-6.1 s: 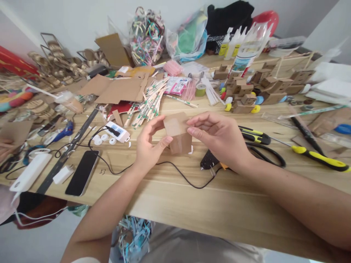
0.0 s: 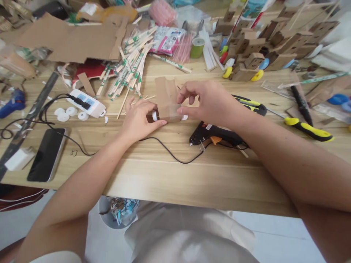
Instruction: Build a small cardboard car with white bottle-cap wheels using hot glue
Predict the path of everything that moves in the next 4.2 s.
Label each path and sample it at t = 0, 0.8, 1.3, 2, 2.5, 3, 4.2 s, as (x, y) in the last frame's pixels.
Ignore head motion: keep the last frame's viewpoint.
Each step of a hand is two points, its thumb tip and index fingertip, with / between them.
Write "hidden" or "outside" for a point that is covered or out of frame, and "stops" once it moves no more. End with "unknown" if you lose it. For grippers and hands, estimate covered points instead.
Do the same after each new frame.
cardboard chassis with white bottle-cap wheels: (165, 118) (165, 115) (167, 115) (167, 115) (165, 115) (165, 115) (163, 108)
left hand: (166, 123)/(158, 117) (163, 121)/(154, 115) (166, 119)/(152, 119) (165, 117)/(154, 118) (166, 119)/(155, 116) (166, 119)/(159, 114) (159, 113)/(146, 100)
right hand: (176, 111)/(179, 106) (179, 108)/(182, 101) (180, 108)/(184, 101) (184, 109)/(182, 101) (182, 101)/(176, 107) (179, 108)/(180, 112) (170, 108)/(168, 98)

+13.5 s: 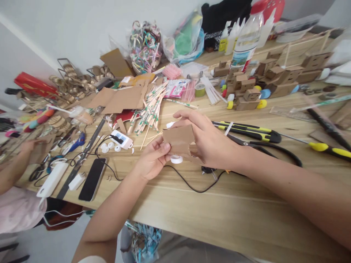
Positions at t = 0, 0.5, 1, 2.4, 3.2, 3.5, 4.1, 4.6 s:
folded brown cardboard piece: (179, 140) (179, 143) (178, 144) (177, 134) (177, 133) (177, 132) (165, 130) (169, 125)
cardboard chassis with white bottle-cap wheels: (175, 153) (175, 154) (174, 130) (177, 152) (176, 152) (175, 152) (164, 146) (169, 141)
left hand: (173, 144)/(171, 139) (170, 143)/(170, 137) (169, 140)/(167, 136) (174, 140)/(172, 134) (176, 140)/(173, 133) (173, 140)/(173, 128) (158, 135)/(157, 124) (164, 129)/(165, 117)
right hand: (181, 148)/(172, 133) (183, 146)/(170, 132) (184, 145)/(170, 129) (174, 148)/(172, 136) (172, 158)/(167, 129) (169, 155)/(171, 130) (244, 118)/(236, 100) (283, 134)/(270, 138)

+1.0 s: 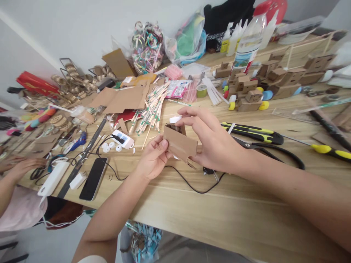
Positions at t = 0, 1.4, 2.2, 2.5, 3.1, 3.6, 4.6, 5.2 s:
folded brown cardboard piece: (180, 145) (179, 134) (179, 134) (179, 133) (166, 130) (171, 125) (170, 124) (173, 114)
cardboard chassis with white bottle-cap wheels: (177, 130) (179, 152) (178, 153) (177, 153) (166, 146) (171, 141) (173, 138) (179, 127)
black scissors: (262, 150) (262, 150) (262, 150) (262, 150) (262, 150) (262, 150) (262, 150) (246, 136)
left hand: (171, 140)/(168, 136) (176, 141)/(174, 135) (178, 140)/(175, 134) (174, 140)/(175, 129) (160, 136)/(159, 124) (166, 129)/(167, 117) (168, 127)/(168, 117) (169, 117)/(172, 109)
right hand: (186, 145)/(172, 130) (176, 148)/(174, 136) (174, 159)/(169, 129) (171, 155)/(173, 130) (246, 119)/(238, 101) (286, 136)/(273, 140) (330, 143)/(311, 152) unknown

